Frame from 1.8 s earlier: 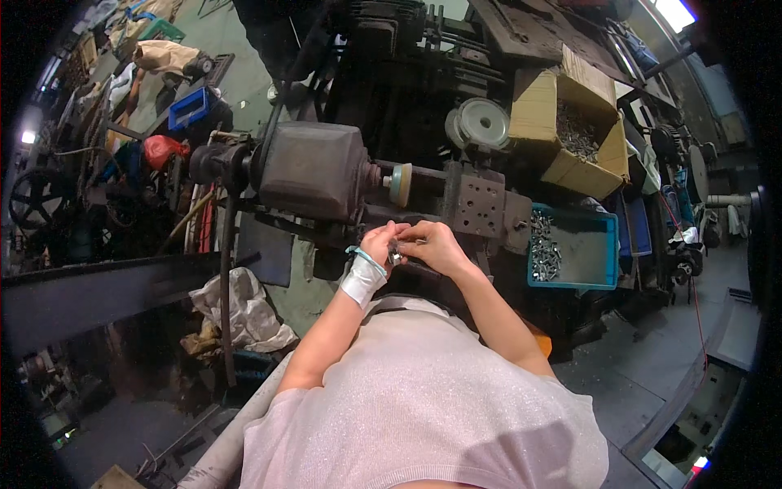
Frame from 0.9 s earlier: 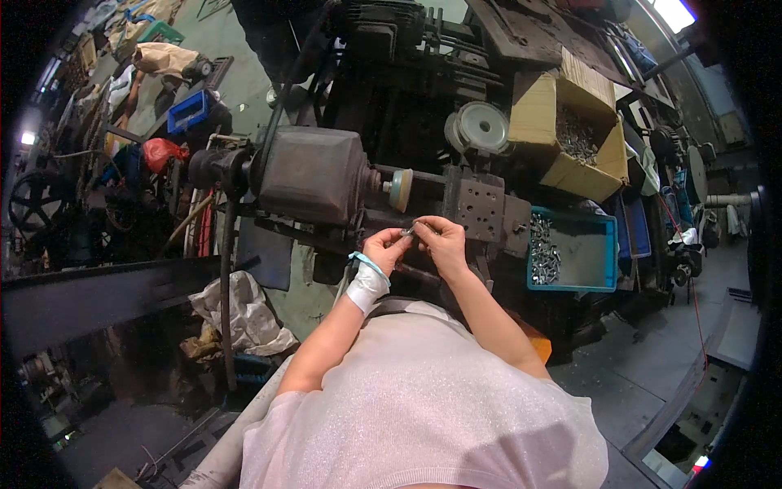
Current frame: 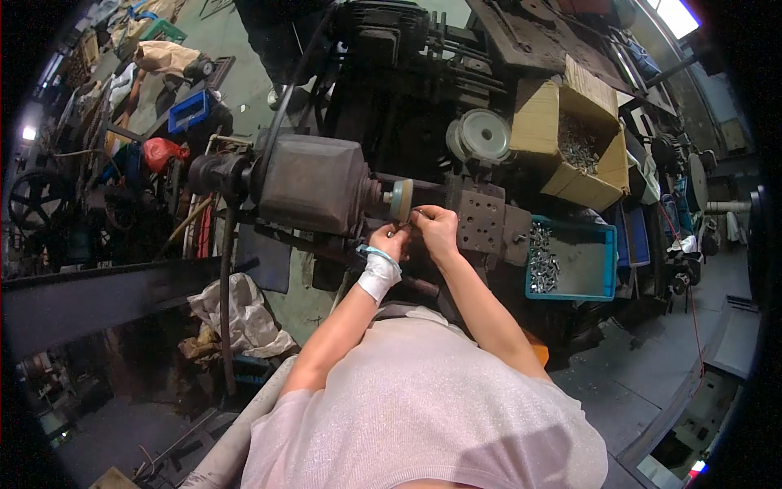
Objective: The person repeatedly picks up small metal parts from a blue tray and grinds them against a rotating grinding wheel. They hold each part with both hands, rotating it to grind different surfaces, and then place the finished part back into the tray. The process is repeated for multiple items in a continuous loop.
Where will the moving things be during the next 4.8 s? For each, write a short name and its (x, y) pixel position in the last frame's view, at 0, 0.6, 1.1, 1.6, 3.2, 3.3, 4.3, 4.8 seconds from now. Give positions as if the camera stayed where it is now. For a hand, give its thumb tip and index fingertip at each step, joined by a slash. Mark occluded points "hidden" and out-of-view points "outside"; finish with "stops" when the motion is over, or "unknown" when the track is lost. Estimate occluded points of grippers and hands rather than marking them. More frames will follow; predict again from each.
small silver metal part: (407, 222) (408, 230) (406, 224) (437, 230) hidden hidden hidden hidden
left hand: (409, 227)/(408, 234) (401, 233)/(403, 238) (406, 226)/(405, 233) (385, 224)/(407, 231) (407, 230)/(407, 238) (407, 229)/(407, 237) (405, 236)/(408, 241) (404, 225)/(404, 229)
right hand: (413, 214)/(413, 211) (418, 222)/(415, 221) (414, 214)/(412, 212) (434, 216)/(432, 218) (415, 216)/(413, 215) (415, 215)/(414, 214) (418, 224)/(415, 224) (414, 211)/(412, 211)

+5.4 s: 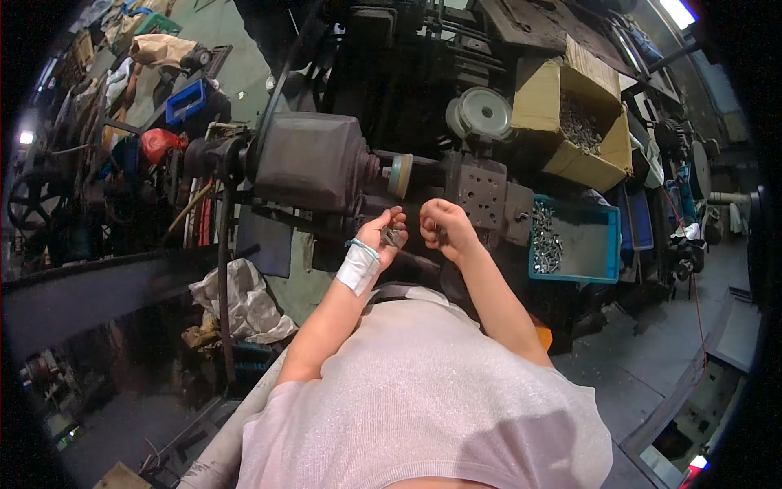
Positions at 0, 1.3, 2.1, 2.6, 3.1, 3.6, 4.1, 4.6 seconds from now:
small silver metal part: hidden (410, 221) (406, 200) (406, 204) (409, 207) (406, 202) (433, 211) hidden
left hand: (385, 209)/(396, 209) (411, 223)/(406, 218) (407, 204)/(406, 212) (395, 203)/(406, 218) (408, 208)/(409, 217) (405, 203)/(404, 211) (399, 220)/(405, 210) (393, 224)/(398, 213)
right hand: (427, 212)/(423, 212) (418, 213)/(418, 208) (412, 187)/(412, 188) (418, 198)/(413, 196) (415, 198)/(414, 198) (413, 190)/(412, 189) (439, 196)/(432, 198) (406, 225)/(406, 218)

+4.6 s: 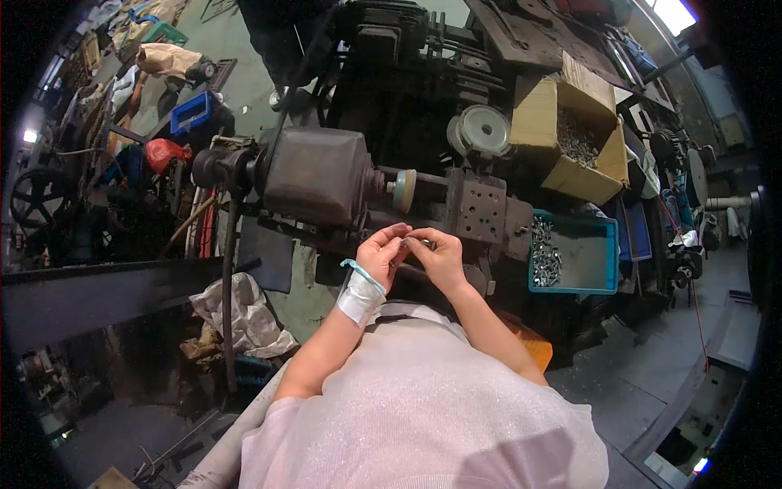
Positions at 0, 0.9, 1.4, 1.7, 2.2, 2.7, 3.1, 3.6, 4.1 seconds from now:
small silver metal part: (403, 240) (410, 218) (407, 217) (413, 215) (413, 226) (410, 216) (411, 214) (436, 251) hidden
small silver metal part: hidden hidden hidden hidden hidden hidden hidden (388, 251) (404, 242)
left hand: (397, 238)/(402, 227) (412, 221)/(412, 227) (409, 218)/(410, 224) (410, 219)/(413, 230) (409, 227)/(412, 228) (408, 218)/(409, 226) (408, 216)/(410, 224) (376, 224)/(395, 220) (391, 234)/(402, 230)
right hand: (410, 239)/(410, 232) (419, 209)/(420, 207) (415, 205)/(418, 204) (423, 208)/(421, 208) (422, 217)/(421, 219) (415, 206)/(415, 204) (414, 205)/(414, 204) (425, 232)/(420, 233) (412, 244)/(410, 238)

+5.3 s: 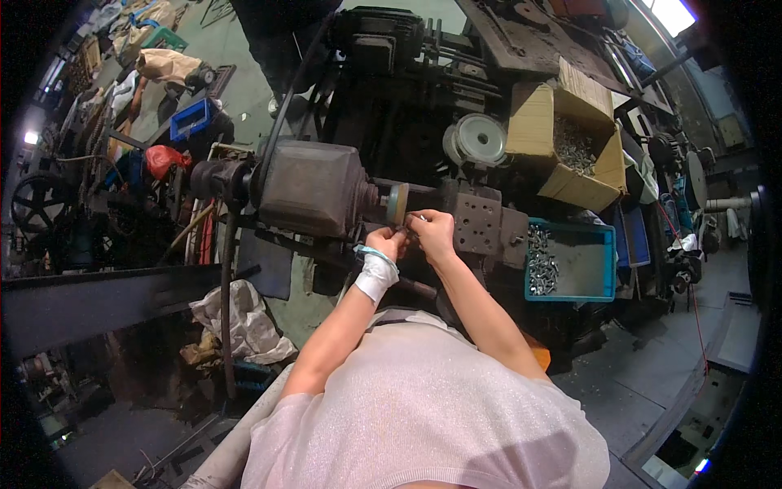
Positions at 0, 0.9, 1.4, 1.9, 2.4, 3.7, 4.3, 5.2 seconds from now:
handful of small metal parts: hidden hidden hidden hidden (503, 238) (536, 256) hidden hidden
left hand: (403, 231)/(404, 236) (402, 233)/(404, 237) (402, 230)/(402, 233) (407, 248)/(405, 240) (396, 258)/(399, 255) (387, 276)/(389, 279) (395, 272)/(397, 274) (396, 274)/(396, 276)
right hand: (410, 218)/(410, 215) (410, 222)/(410, 221) (409, 217)/(410, 216) (418, 244)/(417, 236) (508, 218)/(499, 218) (533, 257)/(534, 243) (526, 257)/(530, 242) (526, 257)/(533, 249)

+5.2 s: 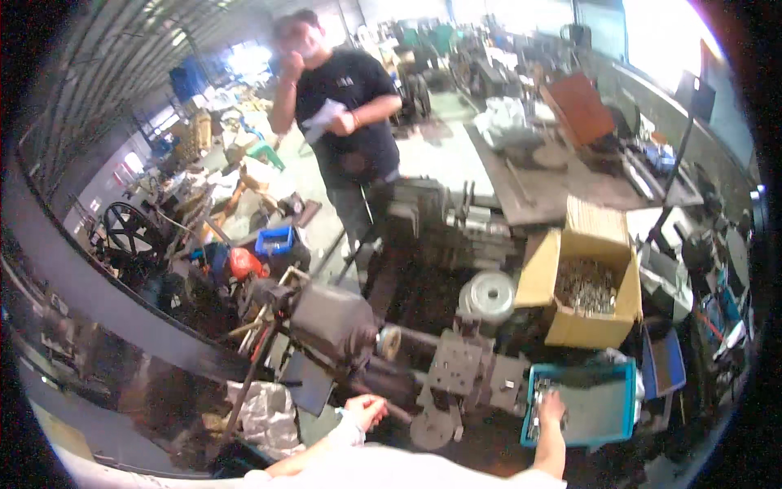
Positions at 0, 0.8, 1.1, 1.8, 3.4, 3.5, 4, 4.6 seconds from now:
handful of small metal parts: (549, 399) (553, 405) (553, 410) (530, 400) (366, 411) (366, 409) (363, 391) hidden
small silver metal part: hidden hidden hidden hidden hidden hidden (386, 390) (396, 376)
left hand: (382, 401)/(384, 403) (376, 399)/(380, 401) (377, 396)/(380, 399) (416, 382)/(429, 386) (377, 403)/(385, 400) (378, 403)/(384, 399) (378, 395)/(381, 393) (394, 376)/(397, 379)
right hand: (538, 405)/(547, 397) (565, 395)/(558, 400) (562, 400)/(558, 403) (549, 380)/(542, 385) (383, 399)/(380, 362) (381, 398)/(381, 363) (385, 392)/(389, 388) (399, 368)/(401, 370)

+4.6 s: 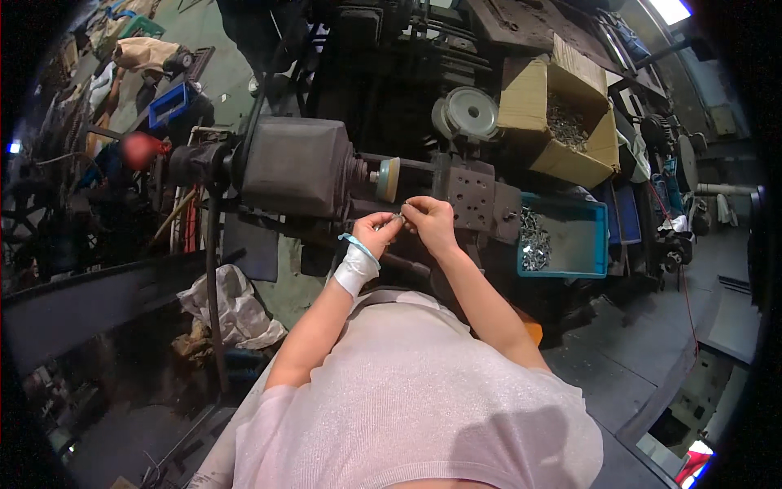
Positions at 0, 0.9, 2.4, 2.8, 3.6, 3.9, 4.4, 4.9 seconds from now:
small silver metal part: hidden hidden hidden (386, 236) (398, 225) (396, 217) (392, 206) (398, 206)
left hand: (400, 218)/(401, 221) (394, 209)/(396, 213) (387, 207)/(397, 215) (370, 208)/(395, 220) (394, 230)/(394, 226) (398, 222)/(398, 221) (395, 206)/(395, 214) (389, 210)/(396, 221)
right hand: (404, 207)/(404, 208) (402, 197)/(399, 197) (408, 195)/(405, 193) (391, 237)/(387, 222) (402, 226)/(401, 219) (404, 214)/(403, 211) (401, 193)/(402, 193) (408, 199)/(404, 197)

